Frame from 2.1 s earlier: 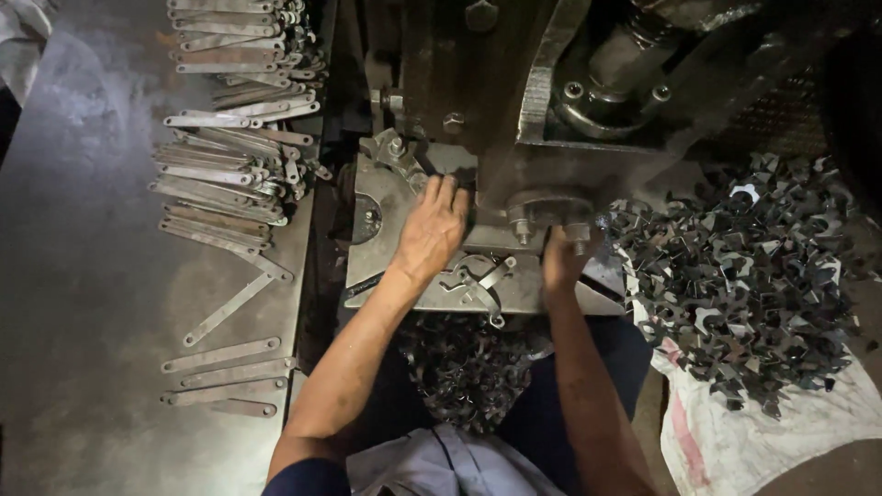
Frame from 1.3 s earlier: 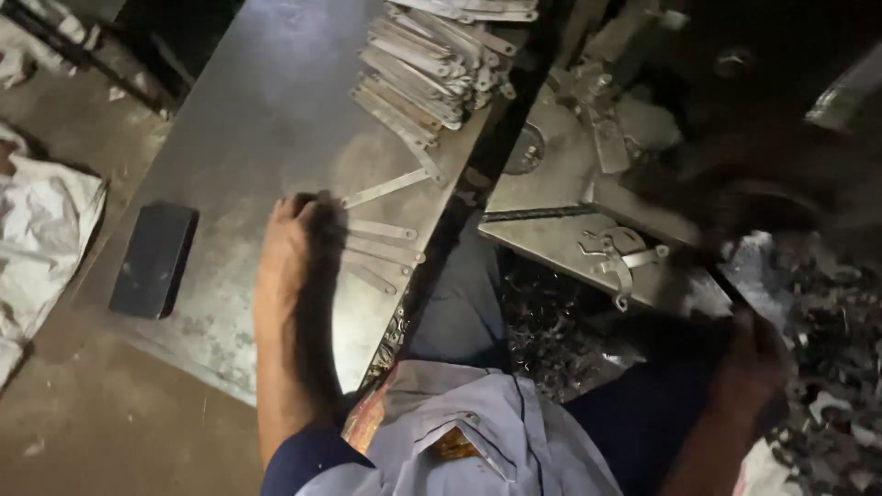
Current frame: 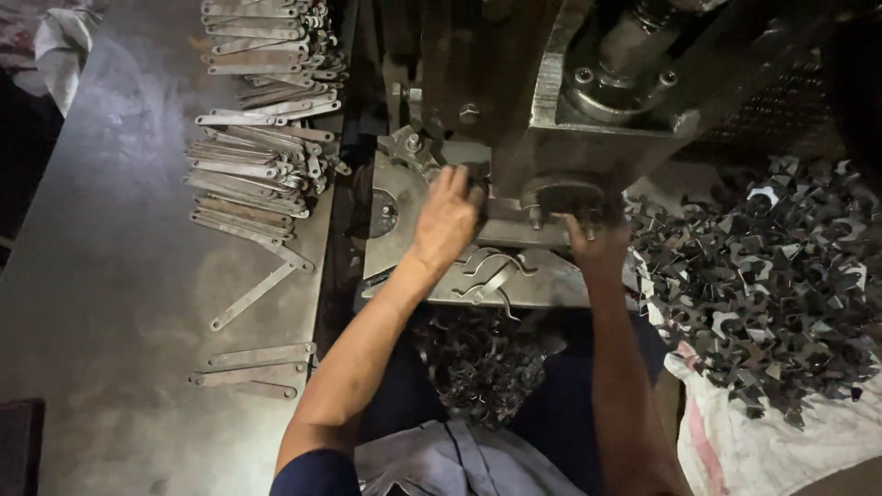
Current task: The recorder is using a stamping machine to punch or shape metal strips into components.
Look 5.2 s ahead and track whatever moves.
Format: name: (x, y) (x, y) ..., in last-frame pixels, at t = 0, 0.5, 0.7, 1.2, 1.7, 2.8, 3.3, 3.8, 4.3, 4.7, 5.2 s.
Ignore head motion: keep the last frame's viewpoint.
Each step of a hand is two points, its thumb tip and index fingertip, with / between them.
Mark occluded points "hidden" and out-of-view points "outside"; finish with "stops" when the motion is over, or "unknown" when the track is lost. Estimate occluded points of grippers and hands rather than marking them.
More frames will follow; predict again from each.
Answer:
flat metal strip with end holes: (248, 373) (248, 373) (249, 383) (251, 407) (240, 369) (485, 235) (518, 210) hidden hidden hidden hidden
flat metal strip with end holes: (259, 389) (259, 389) (259, 389) (259, 389) (259, 389) (259, 389) (259, 389) (259, 389) (247, 392) (389, 327) (531, 203)
left hand: (471, 203)/(477, 190) (422, 267)/(428, 241) (286, 361)/(289, 342) (222, 389)/(224, 364) (228, 365)/(216, 349) (455, 209)/(454, 201) (475, 205)/(469, 197) (309, 363)/(316, 339) (208, 415)/(201, 394) (372, 288)/(370, 278) (477, 195)/(485, 186)
right hand: (569, 219)/(588, 199) (604, 239)/(604, 238) (598, 278)/(601, 273) (572, 292)/(578, 281) (570, 294)/(580, 286) (527, 252)/(516, 240) (570, 221)/(587, 201) (606, 281)/(606, 276) (580, 300)/(589, 293) (519, 270)/(524, 250) (581, 228)/(573, 228)

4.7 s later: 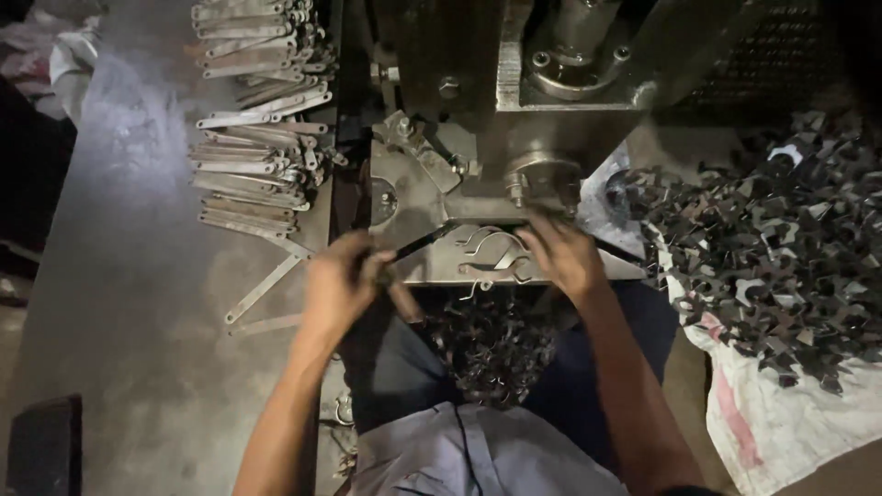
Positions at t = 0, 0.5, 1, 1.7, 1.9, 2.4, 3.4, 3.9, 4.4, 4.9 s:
flat metal strip with end holes: (400, 295) (535, 171) hidden hidden hidden hidden hidden hidden hidden hidden
flat metal strip with end holes: (270, 325) (270, 325) (270, 325) (286, 307) (320, 259) (540, 190) hidden hidden hidden hidden
flat metal strip with end holes: (263, 288) (263, 288) (263, 288) (263, 288) (263, 288) (263, 288) (265, 295) (289, 254) (508, 189) (519, 180)
left hand: (380, 257)/(378, 247) (478, 163)/(485, 153) (426, 231)/(436, 199) (245, 340)/(245, 316) (321, 271)/(323, 249) (476, 176)/(481, 169) (228, 317)/(227, 312) (273, 259)/(275, 231) (467, 170)/(468, 165) (461, 195)/(465, 176)
right hand: (525, 236)/(529, 217) (587, 193)/(579, 193) (605, 200)/(603, 187) (569, 267)/(570, 256) (532, 239)/(542, 212) (578, 216)/(574, 218) (583, 264)/(589, 255) (555, 267)/(556, 250) (559, 218)/(548, 211) (579, 195)/(606, 170)

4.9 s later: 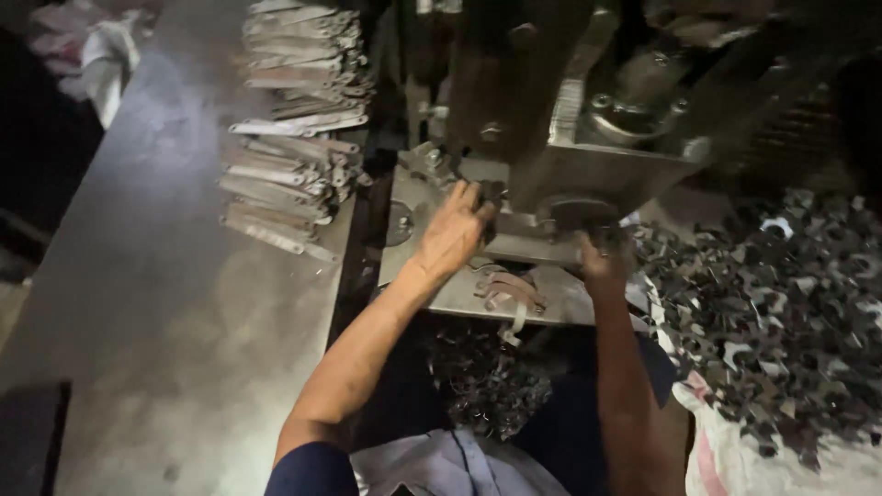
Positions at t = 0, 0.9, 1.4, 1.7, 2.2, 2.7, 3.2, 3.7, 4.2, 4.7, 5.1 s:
bunch of flat metal strips: (271, 220) (291, 206) (291, 198) (289, 204) (257, 251) (266, 275) (270, 295) (281, 299) stops
flat metal strip with end holes: hidden hidden hidden hidden hidden hidden hidden hidden (285, 283) (282, 261) (392, 257)
left hand: (478, 227)/(484, 210) (309, 199)/(279, 154) (316, 189)/(287, 151) (318, 202)/(291, 176) (317, 274)/(285, 238) (330, 276)/(316, 228) (350, 302)/(321, 256) (259, 256)/(261, 248) (249, 295)/(256, 281) (246, 276)/(238, 267) (377, 250)/(386, 224)
right hand: (583, 241)/(610, 222) (588, 295)/(594, 284) (587, 290)/(597, 280) (589, 290)/(599, 281) (586, 284)/(596, 278) (593, 291)/(603, 284) (591, 292)/(602, 288) (588, 293)/(596, 289) (580, 297)/(588, 291) (577, 297)/(581, 290) (533, 256)/(550, 233)

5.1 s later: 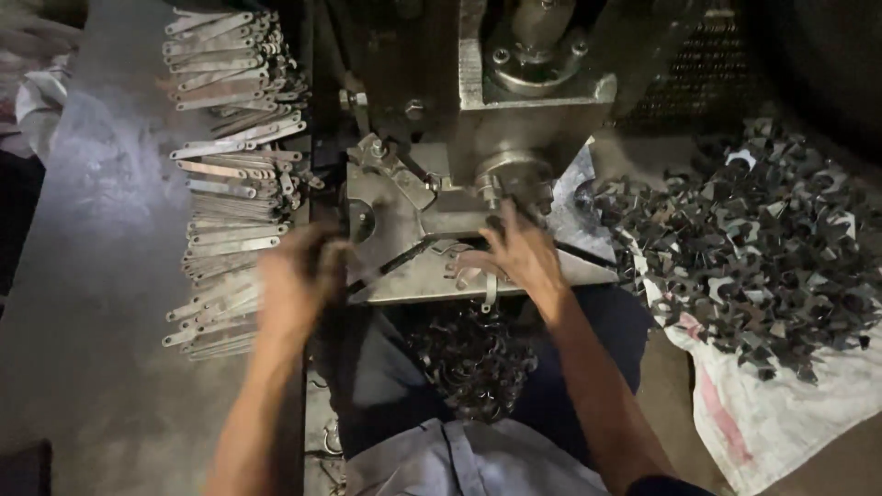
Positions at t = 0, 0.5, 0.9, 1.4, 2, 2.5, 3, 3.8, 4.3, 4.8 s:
flat metal strip with end holes: (345, 258) (493, 200) hidden hidden hidden hidden hidden hidden hidden hidden
flat metal strip with end holes: hidden hidden hidden (249, 316) (240, 300) (463, 221) (491, 202) hidden hidden hidden
flat metal strip with end holes: hidden hidden hidden hidden hidden hidden hidden (223, 323) (270, 293) (498, 208)
left hand: (329, 254)/(331, 226) (439, 201)/(443, 191) (446, 209)/(441, 195) (224, 303)/(225, 289) (204, 317)/(206, 296) (418, 201)/(419, 193) (443, 209)/(439, 194) (196, 352)/(203, 338) (251, 314)/(252, 290) (442, 200)/(446, 193)
right hand: (489, 228)/(502, 201) (557, 204)/(544, 204) (544, 203)/(555, 190) (580, 252)/(579, 245) (548, 269)/(553, 259) (498, 229)/(497, 225) (551, 197)/(564, 184) (558, 263)/(563, 258) (508, 267)/(513, 246) (551, 216)/(552, 213)

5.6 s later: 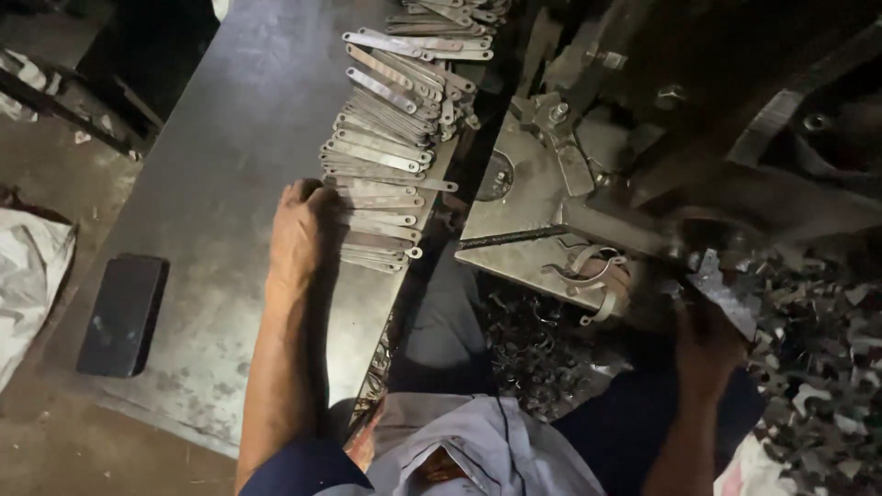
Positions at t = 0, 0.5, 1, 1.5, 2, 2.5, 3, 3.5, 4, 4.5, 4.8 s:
flat metal strip with end holes: hidden (376, 197) (375, 204) (601, 248) (647, 217) hidden hidden hidden hidden hidden hidden
flat metal strip with end holes: hidden hidden hidden hidden hidden hidden (366, 203) (568, 216) (649, 217) hidden hidden
left hand: (339, 216)/(339, 192) (345, 201)/(333, 172) (332, 210)/(335, 182) (560, 207)/(562, 193) (610, 199)/(611, 186) (395, 213)/(401, 188) (335, 209)/(333, 195) (555, 202)/(564, 188) (617, 198)/(617, 187) (475, 210)/(486, 187) (318, 206)/(320, 189)
right hand: (680, 305)/(695, 299) (682, 308)/(690, 301) (667, 300)/(672, 289) (645, 267)/(634, 247) (703, 259)/(743, 243) (734, 313)/(734, 305) (691, 310)/(700, 303) (637, 247)/(654, 229) (714, 247)/(732, 242) (726, 283)/(724, 275) (695, 308)/(703, 298)

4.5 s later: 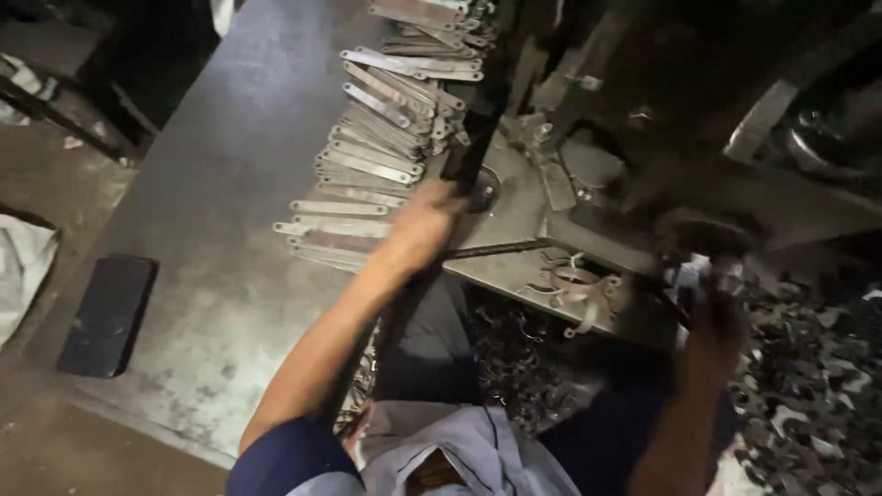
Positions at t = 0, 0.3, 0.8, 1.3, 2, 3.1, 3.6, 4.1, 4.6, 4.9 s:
flat metal strip with end holes: (339, 208) (342, 211) (415, 198) (640, 229) hidden hidden hidden hidden hidden hidden
flat metal strip with end holes: hidden hidden hidden hidden (358, 236) (391, 206) (649, 228) hidden hidden hidden
flat metal strip with end holes: hidden hidden hidden hidden hidden hidden (334, 222) (334, 222) (359, 233) (352, 233)
left hand: (458, 222)/(469, 200) (303, 214)/(305, 198) (394, 200)/(412, 174) (596, 200)/(607, 191) (339, 228)/(348, 203) (383, 212)/(389, 195) (599, 200)/(609, 192) (559, 221)/(575, 196) (319, 243)/(321, 234) (308, 221)/(310, 218)
right hand: (697, 298)/(695, 290) (668, 321)/(676, 312) (634, 282)/(648, 272) (682, 265)/(698, 247) (685, 322)/(689, 315) (623, 264)/(644, 250) (681, 268)/(670, 262) (685, 272)/(699, 263) (661, 321)/(672, 317) (652, 318)/(657, 314)

